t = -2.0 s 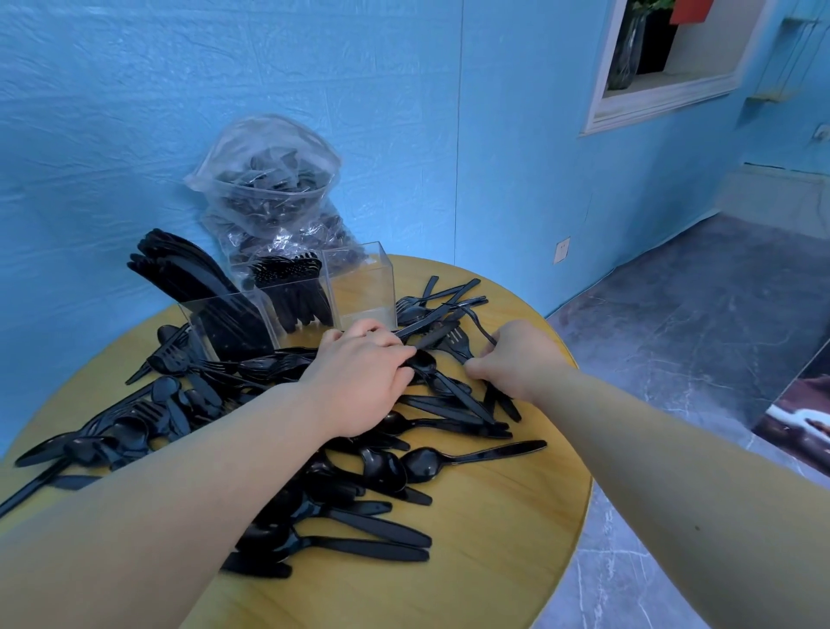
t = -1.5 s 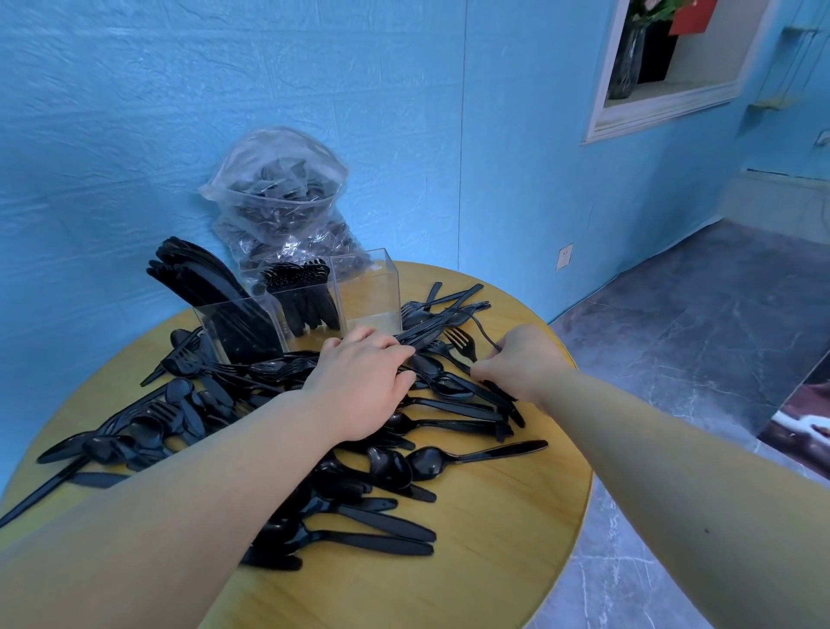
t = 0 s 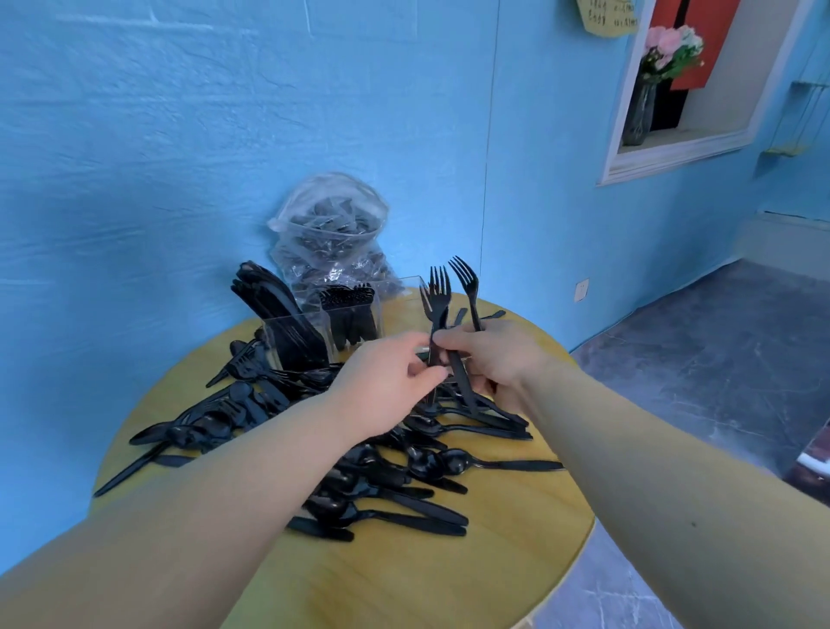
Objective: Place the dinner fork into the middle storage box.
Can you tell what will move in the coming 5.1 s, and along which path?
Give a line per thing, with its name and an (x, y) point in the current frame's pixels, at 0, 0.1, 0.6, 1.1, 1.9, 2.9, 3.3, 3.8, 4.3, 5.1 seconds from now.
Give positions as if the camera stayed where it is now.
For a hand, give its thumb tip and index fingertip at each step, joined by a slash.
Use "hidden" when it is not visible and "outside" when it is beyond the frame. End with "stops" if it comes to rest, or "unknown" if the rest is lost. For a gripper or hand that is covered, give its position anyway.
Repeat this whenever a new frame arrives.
black plastic fork: (473, 309) (455, 304) (422, 288) (408, 290) (414, 352) (356, 321) (371, 211) (355, 291) hidden hidden
black plastic fork: (449, 337) (427, 341) (373, 353) (330, 333) (319, 333) (344, 327) (365, 212) (349, 291) hidden hidden
black plastic fork: (433, 331) (413, 328) (328, 330) (327, 339) (322, 335) (348, 329) (369, 213) (353, 293) hidden hidden
left hand: (448, 361)/(442, 338) (423, 356)/(420, 333) (299, 353)/(315, 361) (313, 357)/(325, 393) (293, 349)/(301, 381) (330, 340)/(310, 380) (345, 291)/(328, 241) (343, 303)/(339, 259) (352, 312)/(361, 274) (448, 364)/(447, 357)
right hand: (433, 339)/(440, 349) (414, 338)/(423, 349) (387, 314)/(388, 319) (361, 320)/(371, 326) (404, 312)/(389, 324) (390, 306)/(385, 294) (409, 177)/(397, 168) (368, 279)/(351, 273) (433, 281)/(405, 250) (473, 324)/(462, 321)

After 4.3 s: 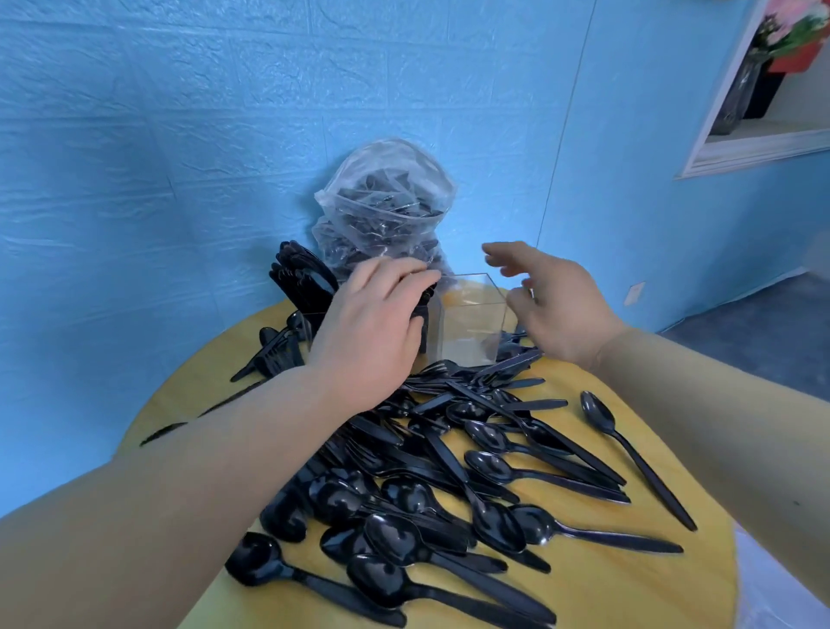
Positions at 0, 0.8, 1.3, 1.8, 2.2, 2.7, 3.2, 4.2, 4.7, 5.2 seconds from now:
black plastic fork: hidden (527, 344) (534, 364) (554, 367) (594, 371) (537, 399) (364, 478) (293, 424) (285, 393) (304, 400)
black plastic fork: hidden hidden hidden hidden hidden hidden hidden hidden (382, 416) (440, 412)
left hand: (413, 317)/(428, 270) (519, 388)/(513, 376) (510, 397)/(506, 401) (570, 421)/(562, 392) (567, 419)/(547, 378) (476, 430)/(471, 397) (356, 379)/(358, 413) (273, 438)/(290, 460) (263, 409)/(268, 446) (291, 406)/(274, 456)
right hand: (517, 287)/(483, 244) (543, 335)/(526, 329) (546, 362)/(543, 368) (568, 369)/(564, 370) (616, 376)/(609, 380) (564, 408)/(547, 401) (427, 484)/(410, 426) (376, 469)/(399, 461) (381, 424)/(386, 424) (437, 421)/(440, 417)

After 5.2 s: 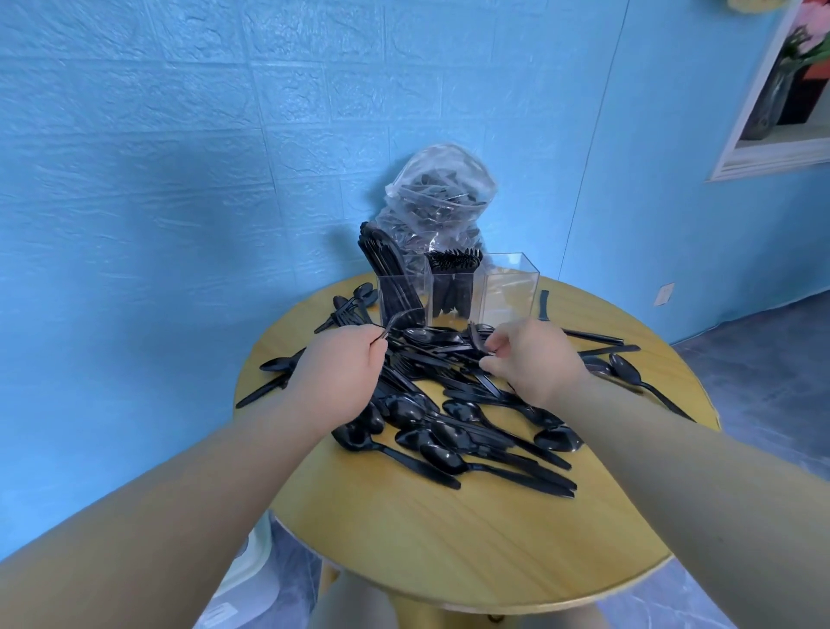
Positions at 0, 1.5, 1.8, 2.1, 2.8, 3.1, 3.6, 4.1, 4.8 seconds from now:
black plastic fork: (389, 327) (362, 334) (387, 301) (472, 292) (476, 293) (491, 298) (462, 281) (475, 298) (479, 280)
black plastic fork: (485, 349) (461, 337) (506, 309) (552, 326) (580, 308) (570, 301) (512, 321) (481, 295) (482, 278)
black plastic fork: hidden (428, 340) (490, 345) (500, 307) (487, 310) (495, 295) (464, 281) (476, 298) (479, 280)
left hand: (379, 331)/(368, 364) (346, 358)/(352, 330) (370, 319)/(383, 321) (449, 308)/(461, 306) (455, 294)/(465, 320) (481, 307)/(471, 334) (449, 283)/(436, 317) (481, 308)/(453, 334) (462, 286)/(462, 295)
right hand: (483, 354)/(485, 353) (441, 346)/(450, 351) (467, 319)/(479, 318) (492, 303)/(518, 302) (522, 288)/(530, 291) (520, 271)/(524, 285) (530, 285)/(528, 280) (496, 284)/(523, 277) (511, 276)/(510, 266)

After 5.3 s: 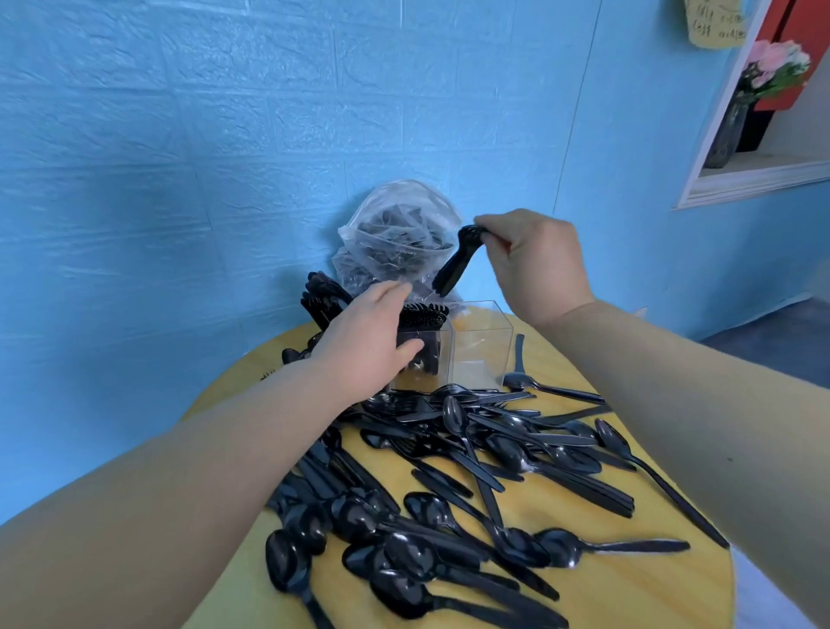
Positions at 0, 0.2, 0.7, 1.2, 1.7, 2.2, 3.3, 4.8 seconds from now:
black plastic fork: (456, 262) (440, 292) (434, 316) hidden hidden hidden hidden hidden
black plastic fork: (456, 262) (440, 292) (434, 316) hidden hidden hidden hidden hidden
black plastic fork: (456, 262) (440, 292) (434, 316) hidden hidden hidden hidden hidden
black plastic fork: hidden hidden hidden hidden hidden hidden (467, 377) (480, 363)
black plastic spoon: (303, 594) (303, 594) (303, 594) (303, 594) (303, 594) outside hidden (345, 579)
left hand: (422, 334)/(408, 271) (420, 339)/(417, 278) (415, 341)/(414, 280) (290, 436)/(304, 397) (280, 490)/(296, 444) (299, 505)/(304, 444) (390, 486)/(362, 413) (400, 402)/(416, 387)
right hand: (492, 229)/(485, 237) (460, 267)/(449, 268) (448, 341)/(436, 278) (434, 416)/(396, 385) (451, 454)/(435, 442) (418, 447)/(420, 446) (463, 394)/(472, 389) (482, 377)/(490, 394)

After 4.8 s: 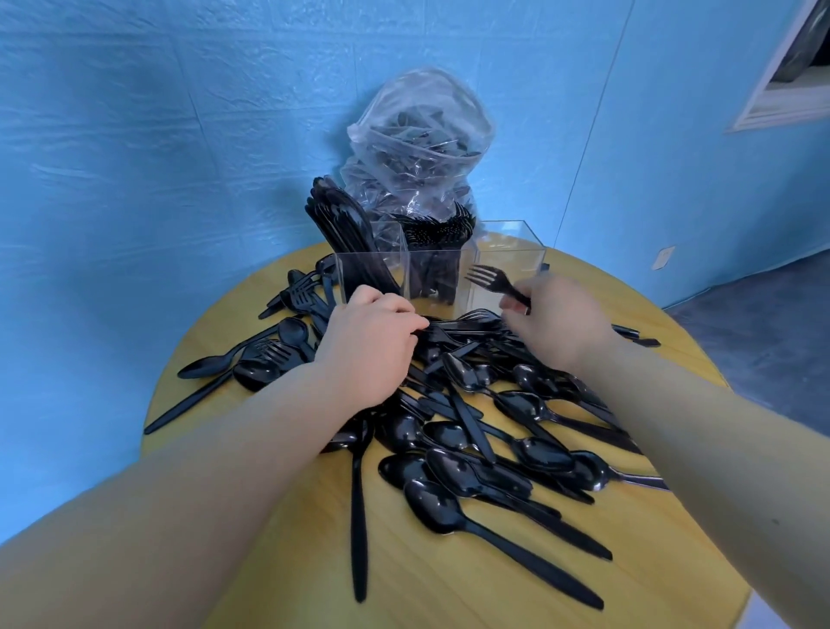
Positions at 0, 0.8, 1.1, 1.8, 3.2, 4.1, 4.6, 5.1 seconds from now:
black plastic fork: (506, 288) (512, 297) (513, 259) (454, 306) (448, 271) (481, 135) (451, 229) (454, 240)
black plastic fork: hidden (489, 312) (475, 272) (426, 304) (442, 276) (481, 135) (451, 229) (454, 240)
black plastic fork: hidden (439, 345) (442, 314) (398, 313) (438, 280) (481, 135) (451, 229) (454, 240)
left hand: (416, 326)/(433, 312) (436, 334)/(439, 331) (423, 299)/(430, 298) (392, 316)/(386, 314) (428, 303)/(420, 308) (442, 253)/(421, 173) (432, 259)/(430, 190) (422, 277)/(436, 221)
right hand: (507, 303)/(515, 322) (504, 309)/(512, 321) (493, 275)/(495, 291) (428, 334)/(446, 337) (461, 263)/(465, 255) (519, 88)/(492, 88) (459, 224)/(433, 198) (487, 248)/(466, 174)

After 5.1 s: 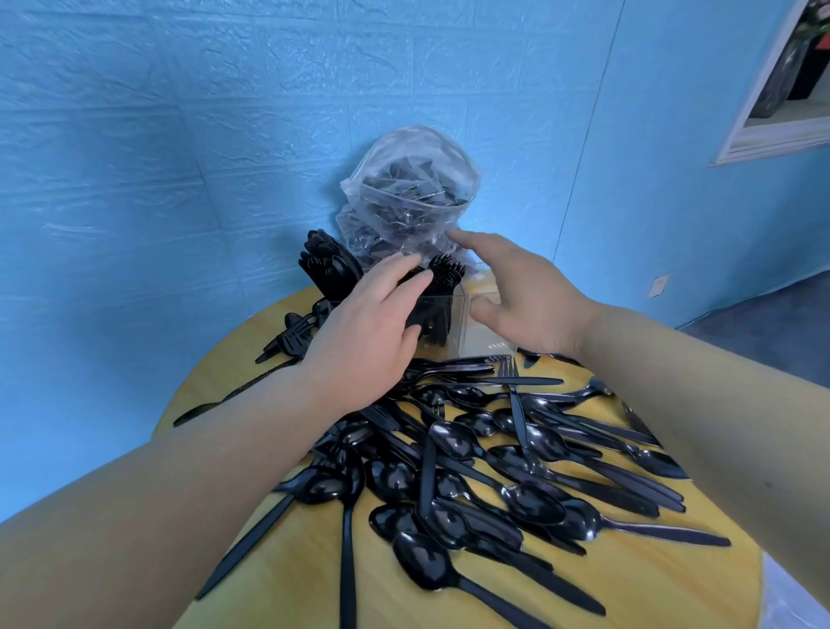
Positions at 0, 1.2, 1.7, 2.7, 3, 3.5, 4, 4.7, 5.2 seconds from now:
black plastic fork: (515, 402) hidden (533, 368) (501, 371) (507, 363) (528, 356) (493, 350) (466, 346) (458, 394)
black plastic fork: hidden hidden hidden hidden (466, 379) (469, 382) (457, 384) (431, 382) (427, 387)
left hand: (411, 325)/(423, 270) (426, 382)/(443, 364) (460, 376)/(473, 324) (424, 447)/(445, 444) (442, 470)/(469, 462) (449, 386)/(457, 382) (441, 380)/(446, 370) (426, 398)/(404, 289) (432, 405)/(429, 353)
right hand: (473, 295)/(451, 227) (526, 387)/(553, 403) (557, 363)/(533, 364) (490, 384)/(495, 389) (508, 383)/(511, 394) (526, 369)/(545, 399) (468, 379)/(481, 399) (474, 357)/(488, 371) (453, 406)/(473, 391)

